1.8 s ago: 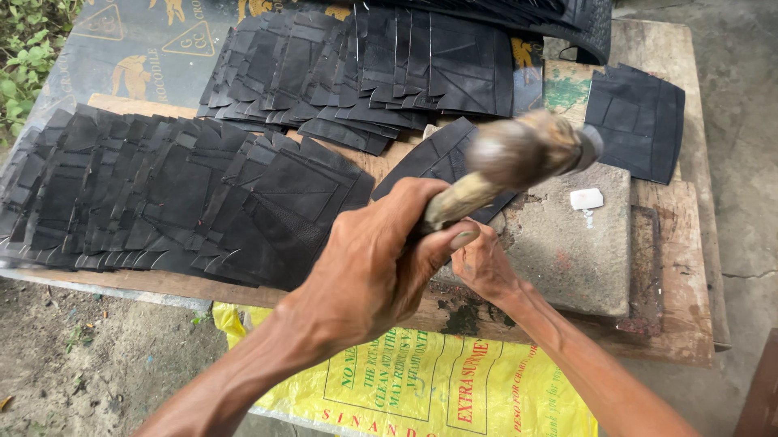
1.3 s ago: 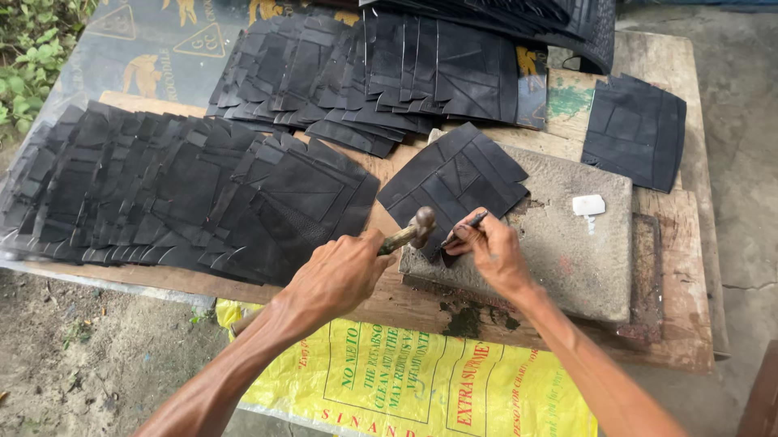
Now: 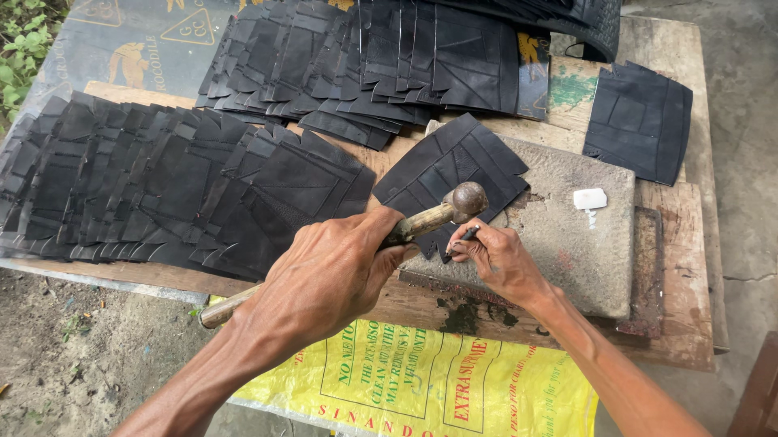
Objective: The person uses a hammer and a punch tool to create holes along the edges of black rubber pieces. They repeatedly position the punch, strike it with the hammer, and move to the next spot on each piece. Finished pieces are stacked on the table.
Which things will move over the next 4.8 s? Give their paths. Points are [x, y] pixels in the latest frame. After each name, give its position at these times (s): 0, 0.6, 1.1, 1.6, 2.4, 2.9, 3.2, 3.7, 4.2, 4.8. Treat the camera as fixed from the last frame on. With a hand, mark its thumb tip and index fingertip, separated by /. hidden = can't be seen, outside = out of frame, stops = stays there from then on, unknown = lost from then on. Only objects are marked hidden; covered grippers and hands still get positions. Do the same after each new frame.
ball-peen hammer with wooden handle: [413, 226] [460, 222] [422, 217] [440, 218] [419, 222] [452, 217] [441, 224] [423, 223] [432, 222] [422, 228]
left hand: [402, 251]/[381, 247] [465, 241]/[439, 235] [419, 241]/[386, 238] [433, 246]/[409, 235] [412, 246]/[380, 245] [451, 242]/[419, 228] [431, 246]/[402, 246] [418, 245]/[385, 248] [427, 247]/[390, 247] [406, 252]/[397, 250]

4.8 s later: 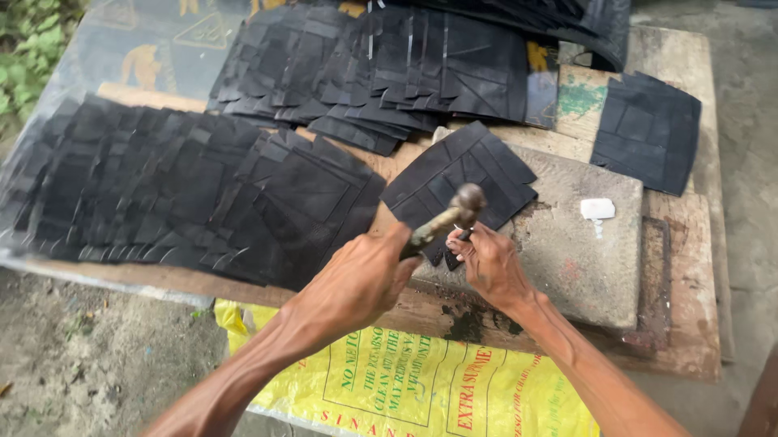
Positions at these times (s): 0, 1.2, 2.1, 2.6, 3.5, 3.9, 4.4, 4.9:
ball-peen hammer with wooden handle: [425, 233] [366, 139] [371, 167] [421, 245] [445, 237] [423, 233] stops
thin metal hole punch: [463, 238] [490, 241] [453, 240] hidden hidden [457, 237] stops
black notched rubber piece: [457, 182] [413, 194] [415, 186] stops
left hand: [409, 257]/[400, 254] [355, 162]/[354, 150] [360, 194]/[352, 183] [424, 267]/[387, 257] [456, 268]/[431, 241] [418, 258]/[385, 259] stops
right hand: [452, 237]/[456, 242] [486, 242]/[477, 238] [450, 239]/[445, 244] [453, 239]/[447, 239] [455, 255]/[450, 251] [449, 238]/[448, 240] [449, 233]/[445, 239] [447, 240]/[444, 242]

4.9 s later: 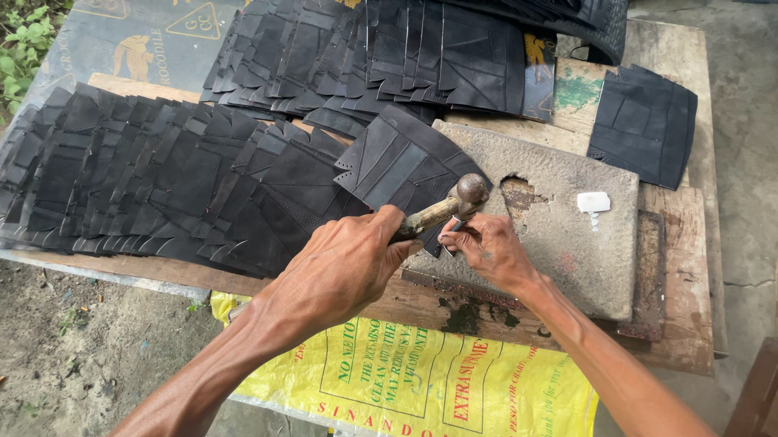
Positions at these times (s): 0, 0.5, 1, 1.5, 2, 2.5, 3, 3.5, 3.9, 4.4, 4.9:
ball-peen hammer with wooden handle: [418, 222] [425, 226] [444, 227] [410, 217] [411, 219] [411, 217] [445, 214] [403, 219] [395, 201] [406, 205] [427, 206]
left hand: [415, 246]/[381, 247] [423, 247]/[390, 246] [437, 239]/[414, 240] [407, 242]/[372, 244] [406, 242]/[371, 246] [407, 241]/[373, 242] [454, 236]/[436, 217] [395, 238]/[369, 243] [392, 223]/[358, 231] [402, 229]/[368, 236] [422, 233]/[390, 231]
right hand: [447, 235]/[444, 236] [442, 235]/[440, 236] [450, 237]/[451, 241] [450, 224]/[453, 232] [448, 225]/[445, 222] [441, 227]/[444, 224] [450, 232]/[448, 225] [454, 218]/[450, 221] [450, 219]/[450, 223] [449, 221]/[450, 222] [443, 229]/[447, 233]

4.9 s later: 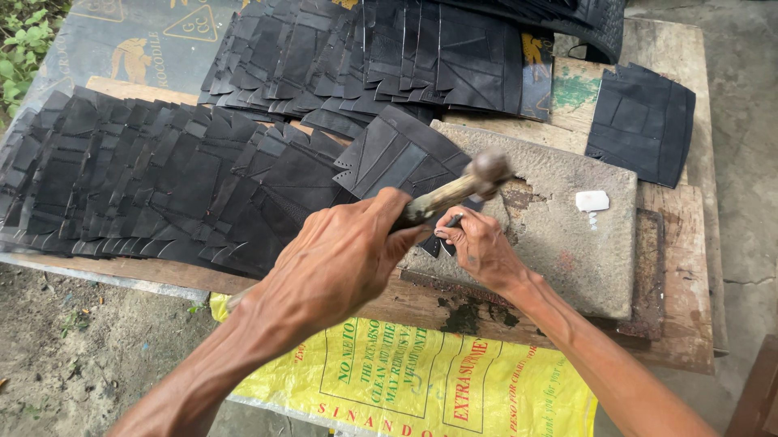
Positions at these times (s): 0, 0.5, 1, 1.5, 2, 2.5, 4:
ball-peen hammer with wooden handle: [425, 206] [407, 223] [388, 225] [382, 216] [384, 217] [393, 212] [389, 220]
thin metal hole punch: [450, 225] [467, 213] [490, 216] [451, 226] [450, 228] [448, 230] [482, 207]
left hand: [420, 233]/[388, 232] [395, 251]/[371, 250] [383, 242]/[359, 243] [377, 238]/[350, 241] [381, 240]/[352, 241] [389, 239]/[360, 239] [395, 232]/[363, 232]
right hand: [442, 229]/[447, 233] [452, 217]/[453, 220] [481, 215]/[475, 211] [444, 229]/[442, 234] [451, 228]/[442, 233] [439, 236]/[439, 235] [463, 205]/[458, 205]

